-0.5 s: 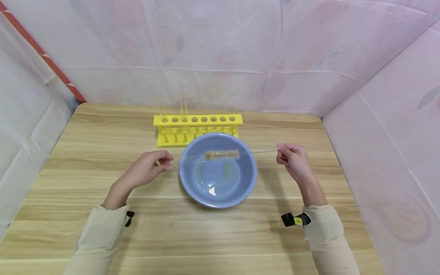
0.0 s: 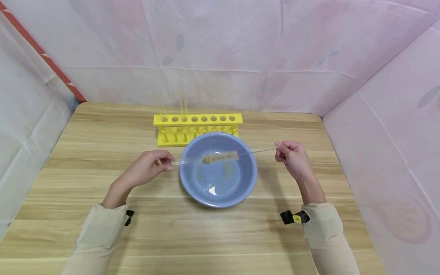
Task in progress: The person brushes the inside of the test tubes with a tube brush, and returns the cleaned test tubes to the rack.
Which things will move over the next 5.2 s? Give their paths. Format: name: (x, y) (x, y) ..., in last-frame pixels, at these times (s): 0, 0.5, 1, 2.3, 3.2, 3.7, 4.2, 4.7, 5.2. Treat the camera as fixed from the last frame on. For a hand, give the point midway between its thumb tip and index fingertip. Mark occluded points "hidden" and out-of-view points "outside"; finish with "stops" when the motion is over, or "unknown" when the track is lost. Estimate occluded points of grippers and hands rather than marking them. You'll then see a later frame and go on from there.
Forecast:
clear glass test tube: (181, 162) (190, 159) (209, 153) (207, 158) (196, 160) (193, 161) (193, 160) (190, 162) (187, 163)
wire tube brush with tan bristles: (234, 155) (214, 156) (200, 156) (198, 159) (200, 159) (202, 160) (206, 158) (208, 158) (213, 159)
left hand: (178, 167) (183, 165) (205, 160) (201, 165) (192, 168) (187, 169) (186, 166) (183, 169) (180, 168)
right hand: (284, 149) (264, 151) (244, 150) (244, 154) (249, 153) (253, 154) (256, 154) (261, 153) (266, 155)

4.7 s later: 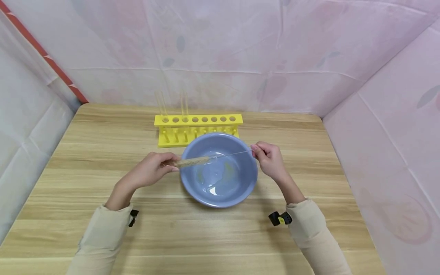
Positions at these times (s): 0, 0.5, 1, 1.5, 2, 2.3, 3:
clear glass test tube: (190, 162) (188, 163) (183, 165) (180, 163) (181, 165) (176, 163) hidden
wire tube brush with tan bristles: (208, 158) (213, 159) (217, 158) (220, 158) (227, 157) (235, 155) hidden
left hand: (184, 169) (180, 168) (178, 171) (175, 169) (177, 171) (169, 171) unknown
right hand: (261, 153) (265, 155) (268, 151) (271, 152) (278, 149) (287, 149) unknown

